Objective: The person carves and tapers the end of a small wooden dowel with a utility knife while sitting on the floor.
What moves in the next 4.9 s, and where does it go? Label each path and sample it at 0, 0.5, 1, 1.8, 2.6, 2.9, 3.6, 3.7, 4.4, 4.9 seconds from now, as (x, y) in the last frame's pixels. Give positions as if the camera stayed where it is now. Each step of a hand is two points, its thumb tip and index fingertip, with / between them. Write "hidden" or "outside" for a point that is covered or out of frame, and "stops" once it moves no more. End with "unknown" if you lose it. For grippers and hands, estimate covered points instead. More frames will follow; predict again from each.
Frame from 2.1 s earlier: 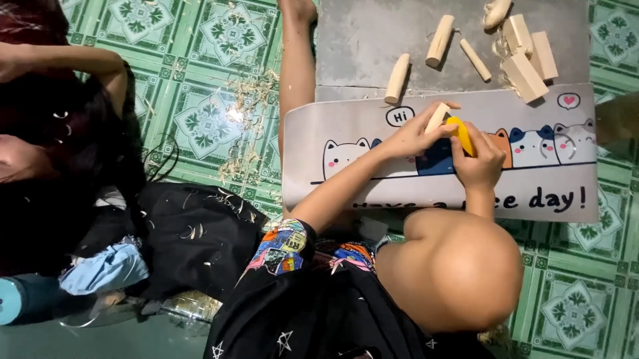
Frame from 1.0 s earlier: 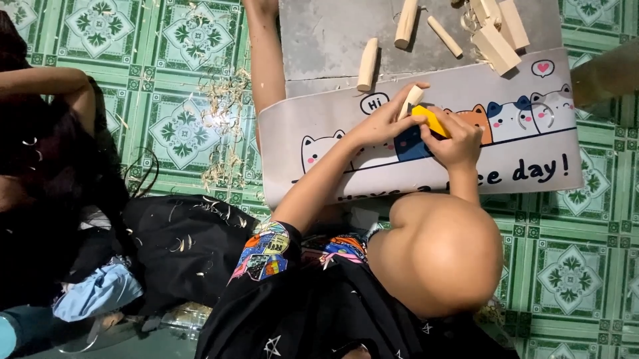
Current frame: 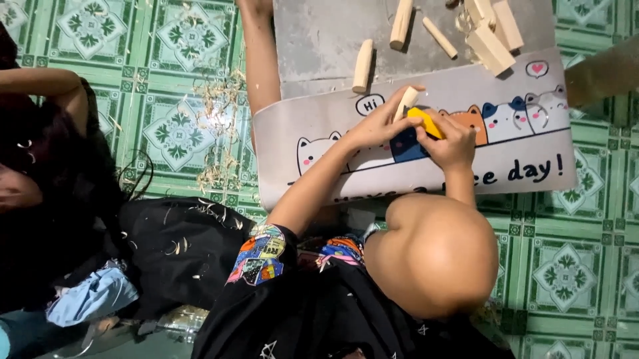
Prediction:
yellow utility knife: (424, 121) (424, 122) (427, 120) (425, 122) (430, 119) (430, 118) (434, 115) (439, 115) (443, 113) (445, 113)
right hand: (415, 123)/(425, 111) (414, 124)/(425, 111) (416, 122)/(426, 109) (414, 124)/(425, 111) (419, 119)/(429, 109) (419, 118)/(429, 107) (425, 115)/(436, 105) (430, 114)/(440, 104) (436, 114)/(446, 105) (437, 109)/(445, 105)

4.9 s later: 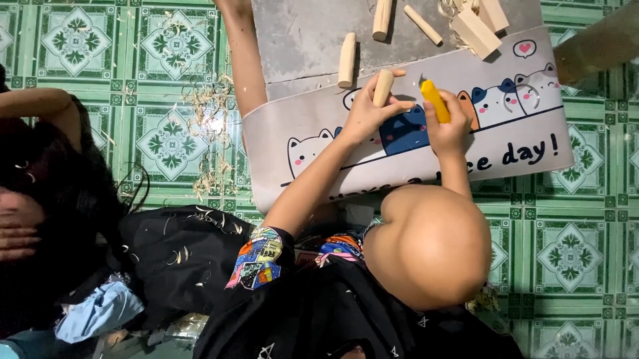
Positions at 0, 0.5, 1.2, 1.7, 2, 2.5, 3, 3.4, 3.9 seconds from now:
yellow utility knife: (434, 100) (430, 102) (408, 116) (412, 112) (423, 103) (409, 110) (417, 107) (404, 120) (415, 108)
small tapered wooden dowel: (382, 89) (385, 92) (394, 90) stops
left hand: (409, 103)/(400, 69) (403, 102)/(398, 100) (387, 77)/(398, 78) (388, 77)/(406, 85) (386, 83)/(405, 78) (382, 73)/(399, 77) (389, 75)/(404, 89) (385, 75)/(399, 83) (389, 73)/(406, 78)
right hand: (426, 96)/(434, 91) (421, 100)/(430, 94) (398, 119)/(412, 109) (400, 112)/(413, 102) (412, 102)/(423, 93) (399, 113)/(412, 103) (406, 108)/(418, 99) (394, 123)/(407, 111) (402, 110)/(416, 99)

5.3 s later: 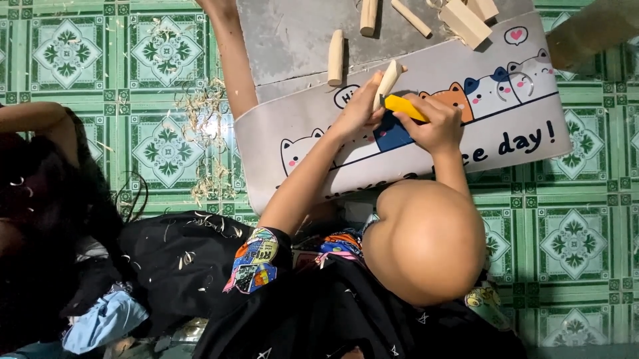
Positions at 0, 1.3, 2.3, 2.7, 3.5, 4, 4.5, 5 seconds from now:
yellow utility knife: (403, 107) (443, 79) (398, 113) (400, 111) (421, 100) (417, 98) (413, 98) (408, 104)
left hand: (377, 71)/(390, 70) (375, 75)/(390, 92) (376, 73)/(392, 77) (375, 74)/(392, 79) (371, 76)/(384, 88) (371, 77)/(383, 89) (370, 72)/(384, 83) (377, 79)/(392, 75)
right hand: (392, 110)/(404, 98) (432, 77)/(446, 72) (389, 116)/(397, 102) (392, 114)/(399, 98) (417, 93)/(438, 71) (433, 89)/(443, 72) (402, 99)/(417, 89) (399, 111)/(407, 90)

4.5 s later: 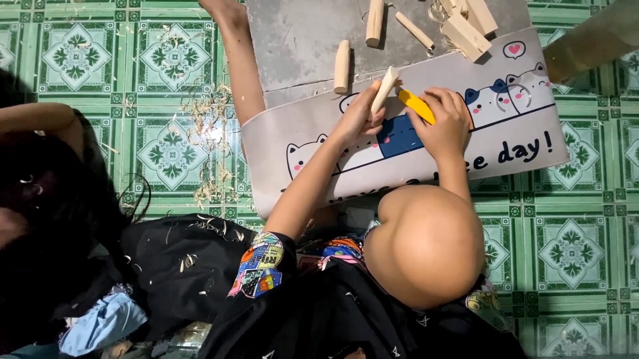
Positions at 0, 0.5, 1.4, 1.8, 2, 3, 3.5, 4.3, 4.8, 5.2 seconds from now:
yellow utility knife: (416, 105) (411, 110) (438, 100) (411, 115) (410, 115) (413, 113) (403, 121) (463, 89) (403, 118) (403, 117)
small tapered wooden dowel: (384, 90) (391, 92) (394, 95) (395, 93) (394, 95) (391, 97) (392, 96) (393, 100) (390, 95) (392, 93)
left hand: (375, 79)/(388, 91) (381, 86)/(396, 83) (384, 91)/(400, 86) (382, 88)/(400, 86) (382, 87)/(401, 84) (380, 85)/(396, 97) (379, 84)/(392, 105) (383, 88)/(392, 108) (382, 81)/(392, 106) (379, 83)/(390, 105)
right hand: (405, 106)/(420, 96) (403, 117)/(411, 97) (430, 98)/(439, 88) (400, 120)/(408, 106) (400, 117)/(409, 103) (401, 112)/(412, 100) (394, 125)/(401, 112) (456, 84)/(464, 83) (394, 122)/(402, 109) (395, 120)/(402, 106)

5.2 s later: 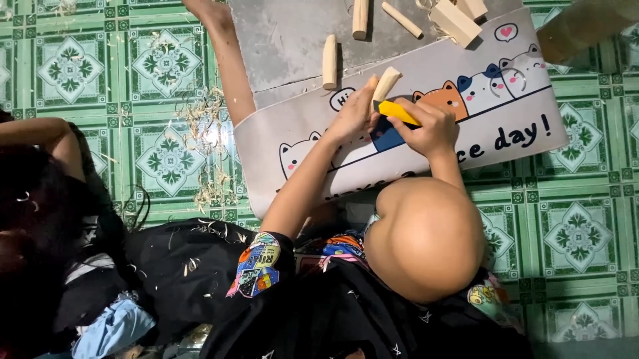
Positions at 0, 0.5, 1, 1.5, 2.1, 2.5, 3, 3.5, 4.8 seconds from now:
yellow utility knife: (397, 112) (416, 98) (401, 110) (417, 98) (406, 104) (411, 102) (412, 100) (454, 68) (396, 110)
left hand: (371, 78)/(384, 100) (375, 84)/(391, 84) (372, 81)/(388, 83) (376, 85)/(388, 81) (369, 77)/(384, 88) (374, 85)/(388, 78) (375, 87)/(389, 77) (383, 92)/(397, 88) (366, 76)/(382, 77)
right hand: (390, 115)/(396, 100) (405, 98)/(417, 82) (392, 114)/(399, 99) (407, 98)/(418, 83) (392, 106)/(404, 91) (400, 102)/(408, 88) (402, 101)/(413, 85) (449, 73)/(456, 65) (386, 115)/(394, 96)

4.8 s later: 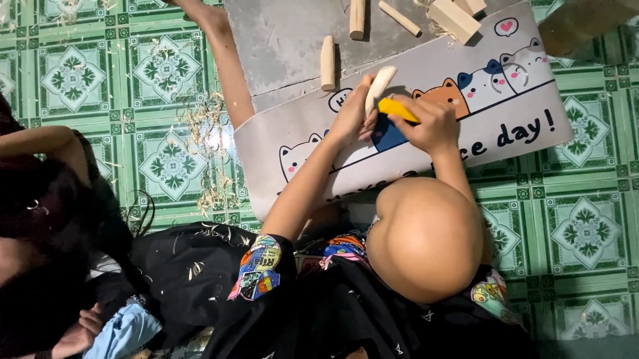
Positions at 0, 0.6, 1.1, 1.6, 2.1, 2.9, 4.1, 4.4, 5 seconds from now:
yellow utility knife: (397, 110) (393, 115) (416, 95) (421, 91) (440, 53) (455, 62) (456, 72) (454, 73) (449, 79)
small tapered wooden dowel: (378, 89) (382, 85) (384, 90) (389, 88) (407, 87) (408, 93) (410, 100) (409, 100) (402, 86)
left hand: (366, 78)/(383, 77) (369, 77)/(385, 77) (371, 82)/(389, 78) (376, 74)/(397, 79) (396, 90)/(384, 49) (331, 153)/(340, 119) (306, 165)/(310, 141) (396, 86)/(396, 55) (399, 92)/(403, 92)
right hand: (388, 115)/(395, 96) (387, 117)/(392, 103) (405, 97)/(414, 82) (410, 90)/(423, 78) (417, 60)/(420, 68) (432, 66)/(434, 72) (434, 77)/(437, 80) (439, 74)/(433, 80) (467, 77)/(434, 74)

